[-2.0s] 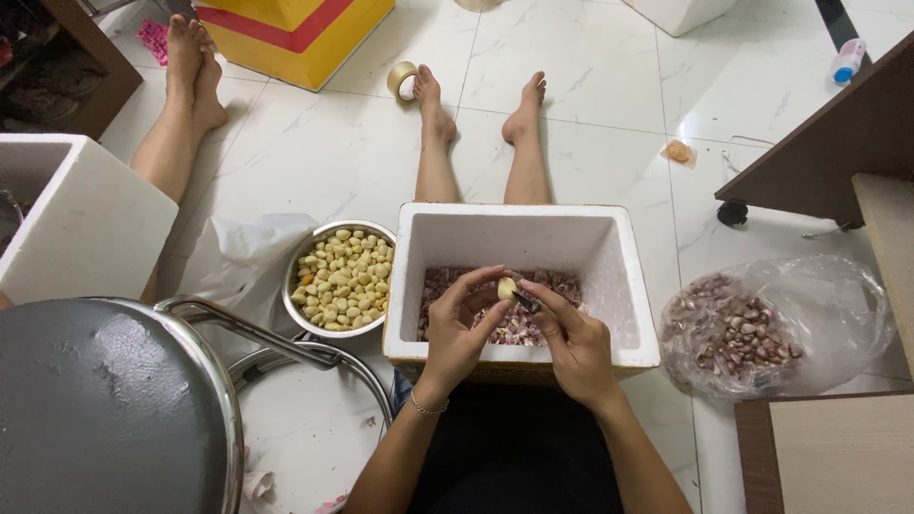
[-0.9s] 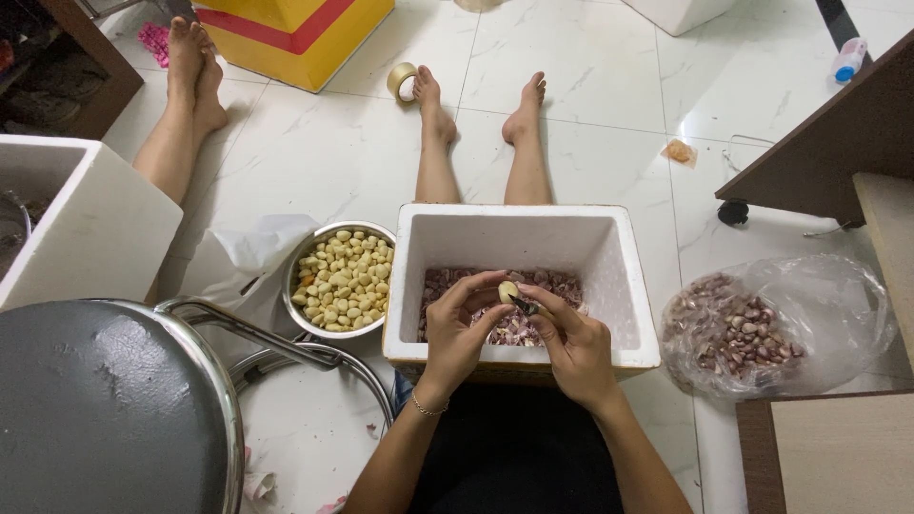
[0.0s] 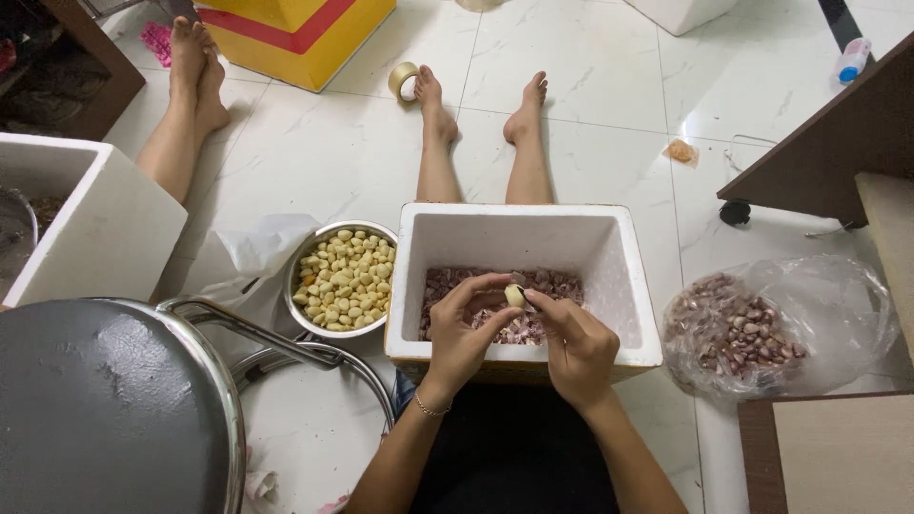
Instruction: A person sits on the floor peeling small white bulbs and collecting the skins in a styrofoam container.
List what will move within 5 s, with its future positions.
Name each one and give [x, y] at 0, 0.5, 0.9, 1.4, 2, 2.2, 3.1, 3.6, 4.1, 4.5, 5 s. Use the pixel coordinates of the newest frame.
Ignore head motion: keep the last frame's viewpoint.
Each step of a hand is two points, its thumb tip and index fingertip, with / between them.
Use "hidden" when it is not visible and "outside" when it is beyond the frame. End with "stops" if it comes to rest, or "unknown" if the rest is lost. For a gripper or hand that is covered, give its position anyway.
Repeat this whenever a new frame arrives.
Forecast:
pale peeled garlic bulb: [514, 296] [513, 293] [504, 287] [500, 285] [502, 284] [504, 286] [509, 293] [519, 300] [512, 296] [507, 295] [495, 284]
small wooden-handled knife: [533, 301] [543, 298] [545, 291] [549, 302] [545, 307] [544, 309] [538, 307] [545, 306] [549, 303] [551, 304] [546, 290]
left hand: [525, 311]/[510, 276] [519, 308]/[514, 270] [504, 301]/[504, 265] [505, 298]/[497, 263] [502, 296]/[497, 267] [506, 297]/[499, 271] [511, 305]/[508, 281] [515, 312]/[516, 286] [512, 309]/[512, 274] [511, 308]/[512, 275] [491, 293]/[495, 253]
right hand: [541, 311]/[525, 294] [548, 304]/[532, 283] [552, 297]/[538, 276] [537, 307]/[539, 307] [535, 314]/[529, 290] [535, 314]/[526, 288] [536, 313]/[521, 287] [546, 311]/[534, 291] [548, 307]/[535, 290] [553, 307]/[541, 290] [534, 293]/[532, 281]

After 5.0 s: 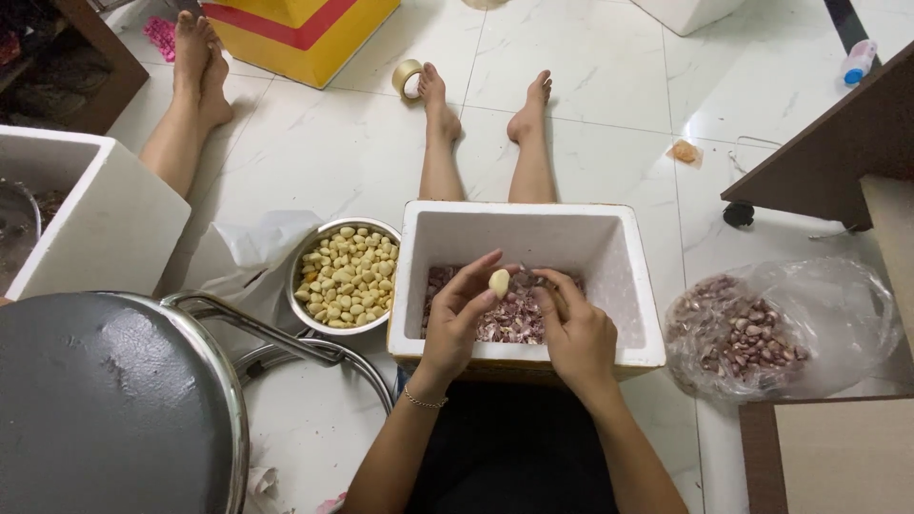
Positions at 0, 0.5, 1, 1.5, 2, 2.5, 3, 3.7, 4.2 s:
pale peeled garlic bulb: [498, 283] [508, 291] [511, 295] [488, 308] [419, 313] [329, 266] hidden hidden hidden
small wooden-handled knife: [548, 290] [548, 288] [656, 336] [669, 347] [681, 359] [590, 332] [542, 338] [717, 353] hidden
white styrofoam box of purple skins: [524, 284] [524, 284] [524, 284] [524, 284] [524, 284] [558, 305] [527, 307] [524, 304] [535, 306]
left hand: [494, 292]/[498, 252] [522, 310]/[514, 272] [521, 319]/[509, 271] [499, 315]/[478, 285] [432, 320]/[417, 293] [330, 272]/[327, 250] [323, 267]/[318, 249] [446, 330]/[442, 291] [550, 379]/[549, 337]
right hand: [537, 293]/[535, 280] [536, 301]/[552, 310] [620, 321]/[601, 324] unknown

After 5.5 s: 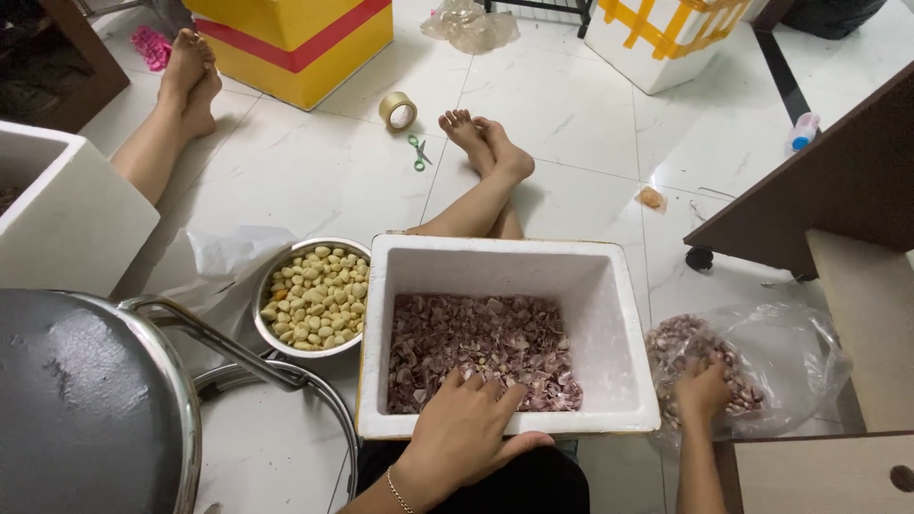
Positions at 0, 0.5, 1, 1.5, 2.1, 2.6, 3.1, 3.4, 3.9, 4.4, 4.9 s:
purple-skinned garlic bulb: hidden [661, 344] [512, 364] [476, 358] [473, 360] [472, 351] [469, 352] [464, 352] [459, 355] stops
small wooden-handled knife: hidden [693, 362] [563, 382] [537, 348] [550, 359] [493, 369] [489, 366] [486, 367] stops
left hand: [551, 437]/[514, 392] [552, 421]/[550, 352] [511, 385]/[501, 339] [475, 375]/[481, 349] [478, 377]/[472, 347] [473, 372]/[466, 349] [472, 370]/[464, 359] [468, 368]/[461, 367] [465, 368]/[456, 374] stops
right hand: [694, 362]/[702, 369] [676, 343]/[662, 332] [525, 375]/[515, 348] [524, 363]/[509, 324] [555, 362]/[522, 348] [491, 381]/[494, 338] [489, 381]/[485, 344] [487, 382]/[480, 345] [484, 386]/[477, 350] [487, 387]/[479, 357] [489, 391]/[480, 365]

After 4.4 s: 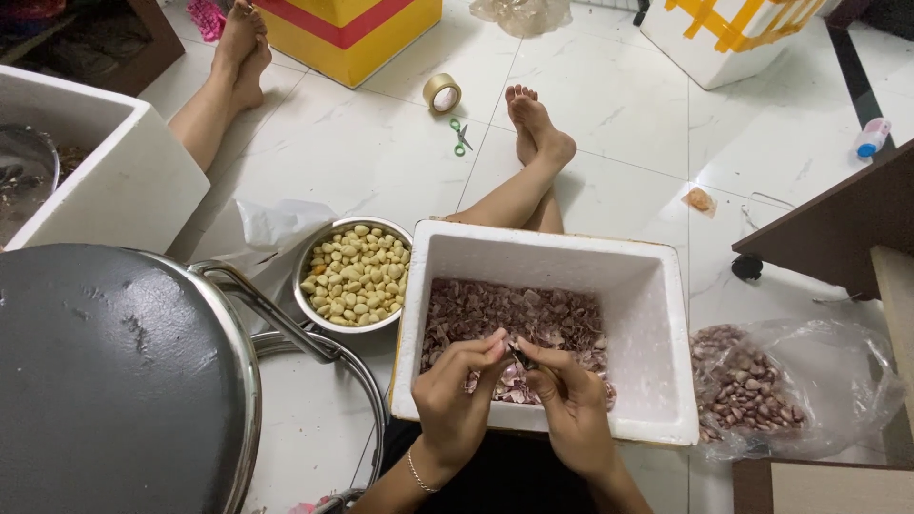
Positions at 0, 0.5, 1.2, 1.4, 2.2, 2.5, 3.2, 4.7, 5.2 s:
purple-skinned garlic bulb: [503, 343] [501, 346] [502, 353] [506, 356] [503, 339] [515, 338] [501, 335] [516, 374] [522, 358]
small wooden-handled knife: [523, 357] [524, 362] [521, 363] [526, 366] [564, 340] [551, 330] [565, 343] [543, 392] [569, 389]
left hand: [509, 362]/[501, 358] [505, 360]/[498, 363] [507, 364]/[500, 371] [511, 365]/[502, 372] [505, 356]/[500, 336] [512, 352]/[517, 325] [505, 351]/[507, 320] [516, 367]/[519, 363] [518, 373]/[530, 341]
right hand: [525, 376]/[519, 345] [526, 380]/[518, 354] [527, 380]/[518, 356] [535, 380]/[524, 361] [572, 343]/[561, 318] [555, 334]/[541, 309] [536, 347]/[532, 341] [507, 390]/[512, 363] [531, 377]/[533, 351]

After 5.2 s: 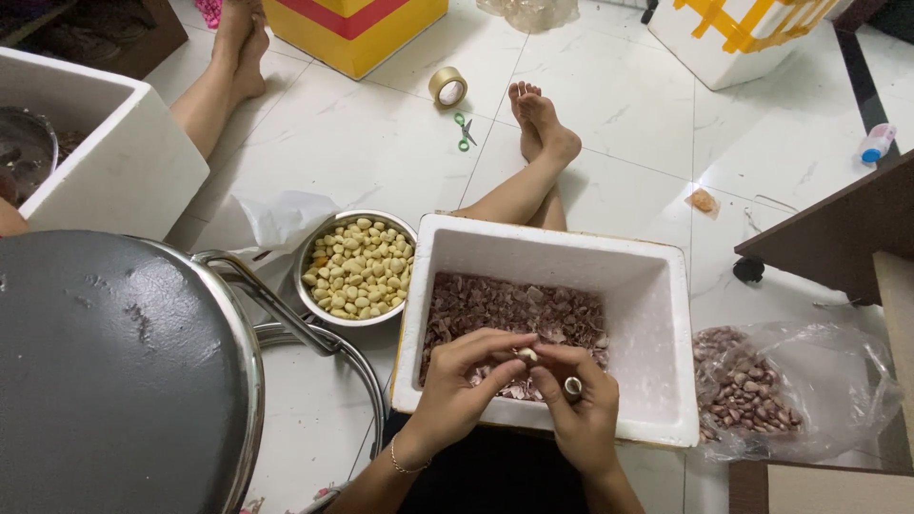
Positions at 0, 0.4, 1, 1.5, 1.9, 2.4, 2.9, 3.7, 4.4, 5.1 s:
purple-skinned garlic bulb: [526, 356] [506, 340] [499, 333] [496, 332] [491, 330] [494, 331] [495, 333] [494, 333] [493, 330] [479, 320]
small wooden-handled knife: [571, 387] [553, 352] [528, 351] [523, 351] stops
left hand: [521, 371]/[534, 339] [509, 357]/[516, 325] [498, 344]/[508, 313] [497, 343]/[504, 315] [493, 340]/[500, 312] [495, 343]/[504, 315] [497, 343]/[504, 317] [496, 345]/[501, 314] [497, 343]/[498, 312] [484, 333]/[483, 302]
right hand: [534, 374]/[536, 348] [542, 371]/[528, 361] [530, 367]/[508, 358] [522, 368]/[508, 346] [521, 367]/[510, 346] [522, 368]/[510, 346] [520, 367]/[507, 346] [519, 363]/[512, 340] [519, 362]/[515, 340] [518, 361]/[523, 338]

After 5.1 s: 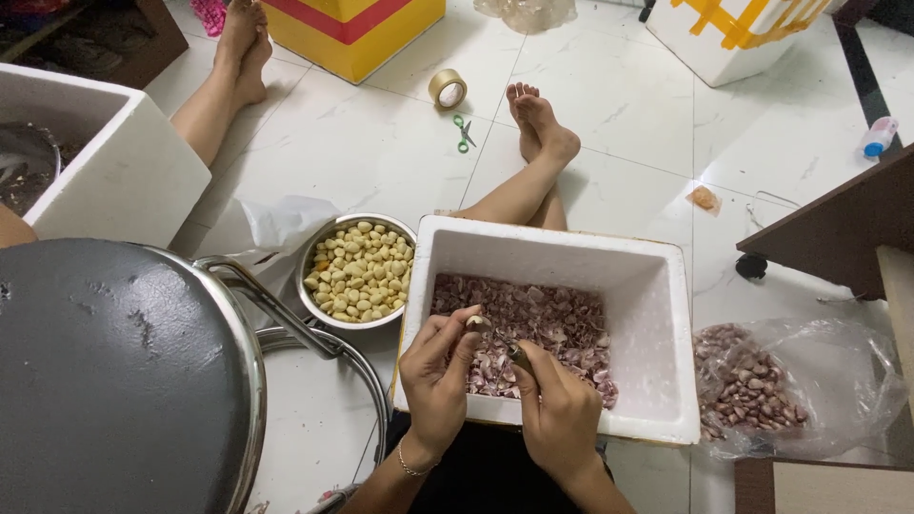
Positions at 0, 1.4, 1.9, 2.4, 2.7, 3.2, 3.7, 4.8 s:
purple-skinned garlic bulb: [476, 324] [488, 323] [488, 327] [488, 324] [499, 331] [498, 336] [496, 336] [517, 342]
small wooden-handled knife: [517, 354] [529, 351] [522, 352] [522, 352] [550, 351] [527, 357] [526, 355] [548, 360]
left hand: [480, 336]/[478, 306] [492, 337]/[489, 306] [495, 343]/[491, 312] [491, 340]/[495, 308] [494, 343]/[508, 310] [498, 355]/[502, 321] [498, 354]/[500, 324] [510, 361]/[518, 322]
right hand: [515, 364]/[520, 341] [523, 360]/[532, 338] [518, 363]/[525, 342] [519, 364]/[524, 342] [537, 364]/[537, 335] [524, 372]/[519, 343] [524, 366]/[522, 341] [523, 362]/[527, 340]

